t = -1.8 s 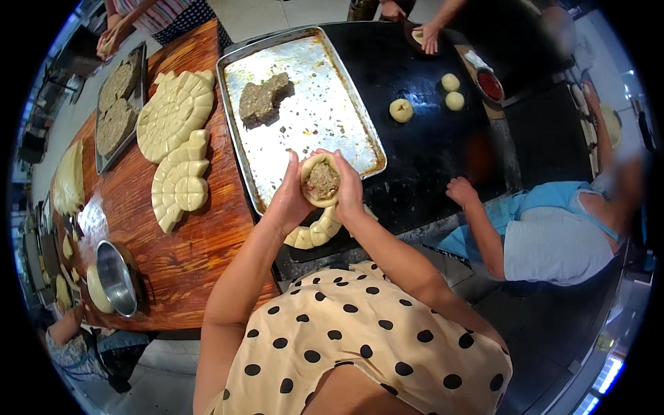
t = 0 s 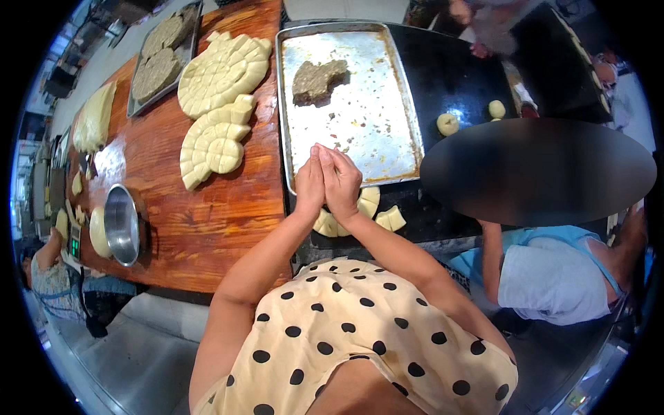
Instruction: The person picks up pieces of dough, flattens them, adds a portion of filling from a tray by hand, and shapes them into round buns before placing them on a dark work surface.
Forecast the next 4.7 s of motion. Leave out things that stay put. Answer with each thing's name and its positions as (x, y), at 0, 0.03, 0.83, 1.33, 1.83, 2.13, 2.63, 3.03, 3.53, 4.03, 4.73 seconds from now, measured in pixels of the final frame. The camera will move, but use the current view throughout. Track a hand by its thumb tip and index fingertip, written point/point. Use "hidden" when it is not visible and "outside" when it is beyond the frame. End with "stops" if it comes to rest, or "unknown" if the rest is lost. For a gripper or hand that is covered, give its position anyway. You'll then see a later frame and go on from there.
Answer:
filled dough bun: hidden hidden (315, 161) (320, 172) (339, 169) (335, 167) (351, 181) (352, 183) (363, 191) (382, 188) (356, 183)
left hand: (316, 149)/(329, 163) (318, 148)/(329, 163) (319, 126)/(340, 145) (317, 151)/(331, 152) (329, 157)/(346, 152) (328, 158)/(340, 154) (347, 177)/(353, 165) (351, 184)/(354, 166) (364, 191)/(363, 162) (361, 184)/(374, 179) (331, 159)/(363, 157)
right hand: (329, 149)/(319, 148) (332, 148)/(320, 148) (344, 139)/(331, 143) (340, 149)/(328, 141) (357, 152)/(342, 146) (326, 171)/(341, 140) (333, 205)/(349, 153) (339, 210)/(346, 164) (348, 213)/(352, 179) (355, 203)/(360, 179) (333, 199)/(341, 178)

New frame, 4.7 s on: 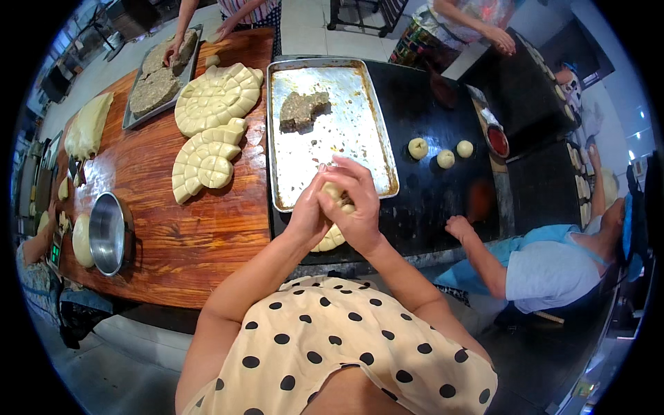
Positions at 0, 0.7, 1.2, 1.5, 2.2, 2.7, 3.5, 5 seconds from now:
filled dough bun: (337, 197) (335, 195) (341, 198) (356, 220) (346, 223) (333, 230) (432, 136) hidden
left hand: (318, 165)/(345, 166) (321, 173)/(343, 165) (331, 171)/(358, 170) (355, 176)/(387, 191) (355, 181)/(373, 193) (330, 202)/(341, 204) (338, 231)/(341, 234) (360, 249)/(365, 239)
right hand: (320, 195)/(328, 177) (312, 215)/(335, 170) (331, 197)/(349, 172) (331, 215)/(335, 199) (337, 213)/(336, 195) (342, 210)/(339, 205) (438, 155)/(439, 156) (399, 213)/(411, 210)

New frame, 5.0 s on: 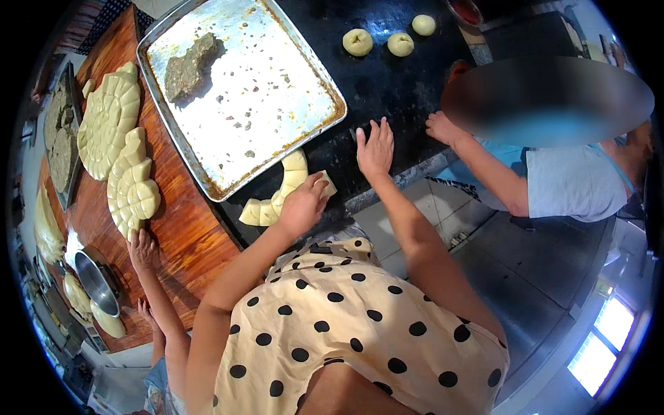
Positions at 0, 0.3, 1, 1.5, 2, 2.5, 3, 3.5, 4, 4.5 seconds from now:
pale dough piece: hidden hidden (363, 161) (362, 156) (366, 156) (363, 160) (254, 169) (229, 203) (237, 141) (225, 142)
brown filling chunk: (206, 45) (206, 45) (206, 45) (206, 45) (206, 45) (206, 45) (206, 45) (209, 48) (220, 96) (220, 147)
left hand: (325, 199)/(327, 184) (324, 201)/(324, 188) (319, 219)/(319, 207) (311, 222)/(311, 214) (306, 211)/(306, 204) (310, 194)/(306, 179) (240, 166)/(254, 155) (221, 209)/(232, 191) (220, 137)/(235, 126) (190, 148)/(211, 128)
right hand: (359, 130)/(374, 120) (345, 135)/(364, 114) (356, 118)/(373, 99) (361, 136)/(379, 117) (375, 134)/(392, 122) (373, 163)/(378, 155) (248, 59)/(250, 48) (221, 59)/(215, 39) (233, 113)/(234, 81) (261, 107)/(259, 91)

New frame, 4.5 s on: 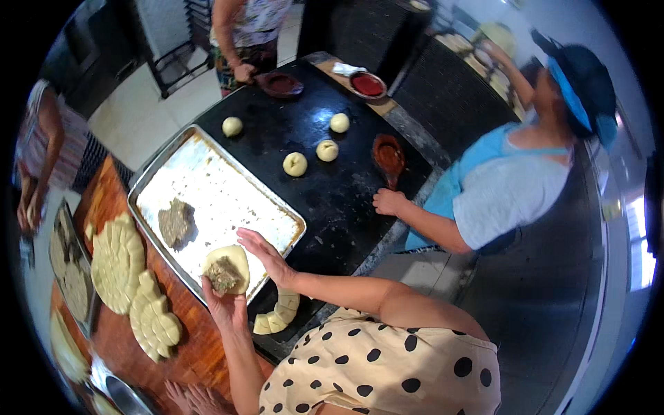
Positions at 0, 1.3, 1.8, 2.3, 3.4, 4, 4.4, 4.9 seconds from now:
pale dough piece: (226, 271) (255, 275) (265, 279) (246, 286) (239, 288) (243, 279) (242, 283) (247, 274)
brown filling chunk: (223, 275) (253, 275) (265, 282) (244, 290) (236, 293) (240, 285) (239, 289) (244, 279)
left hand: (201, 278)/(212, 262) (234, 262)/(246, 251) (233, 264)/(263, 261) (228, 282)/(233, 274) (211, 278)/(223, 266) (215, 275)/(232, 258) (217, 267)/(238, 263) (230, 268)/(237, 256)
right hand: (244, 241)/(239, 228) (239, 254)/(234, 253) (254, 245)/(239, 259) (240, 275)/(232, 266) (237, 267)/(223, 259) (239, 259)/(231, 247) (244, 261)/(229, 260) (244, 259)/(234, 253)

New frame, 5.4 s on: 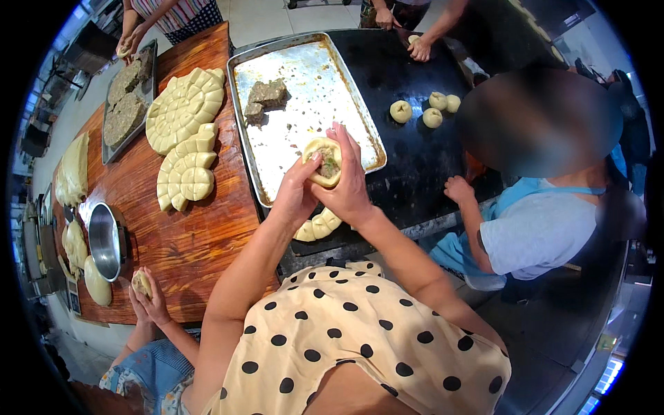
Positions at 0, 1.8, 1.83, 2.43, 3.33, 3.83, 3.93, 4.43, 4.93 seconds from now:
pale dough piece: (323, 163) (321, 190) (322, 197) (312, 225) (393, 174) (378, 185) (374, 190) (350, 195) (433, 90)
left hand: (314, 150)/(325, 146) (306, 148)/(335, 152) (305, 149)/(334, 153) (305, 172)/(342, 168) (361, 134)/(393, 138) (360, 156)/(377, 161) (356, 157)/(378, 159) (335, 167)/(357, 168) (344, 237)/(339, 229)
right hand: (307, 180)/(340, 127) (307, 193)/(306, 169) (307, 196)/(306, 176) (293, 230)/(296, 205) (383, 169)/(380, 158) (366, 180)/(366, 160) (362, 181)/(361, 174) (354, 174)/(348, 171) (436, 84)/(435, 82)

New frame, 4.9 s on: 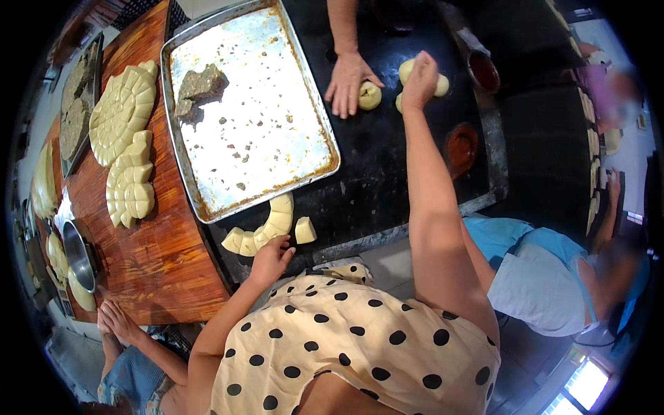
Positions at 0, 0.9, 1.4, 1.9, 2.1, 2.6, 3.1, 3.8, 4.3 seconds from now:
pale dough piece: (411, 72) (391, 79) stops
pale dough piece: (305, 230) (339, 226) (344, 217) (347, 209) (363, 206) (351, 206) (356, 207) (234, 229) (232, 234)
left hand: (294, 249)/(289, 238) (312, 239)/(319, 228) (294, 245)/(302, 243) (303, 247)/(309, 245) (291, 256)/(297, 253) (289, 261)/(294, 259) (297, 237)/(301, 233) (212, 226)/(230, 207) (227, 229)/(235, 219)
right hand: (416, 62)/(416, 59) (336, 233)/(345, 213) (350, 184)/(369, 168) (344, 176)/(363, 158) (343, 172)/(363, 156) (348, 187)/(365, 168) (362, 208)/(371, 201) (244, 96)/(239, 66) (230, 88)/(229, 69)

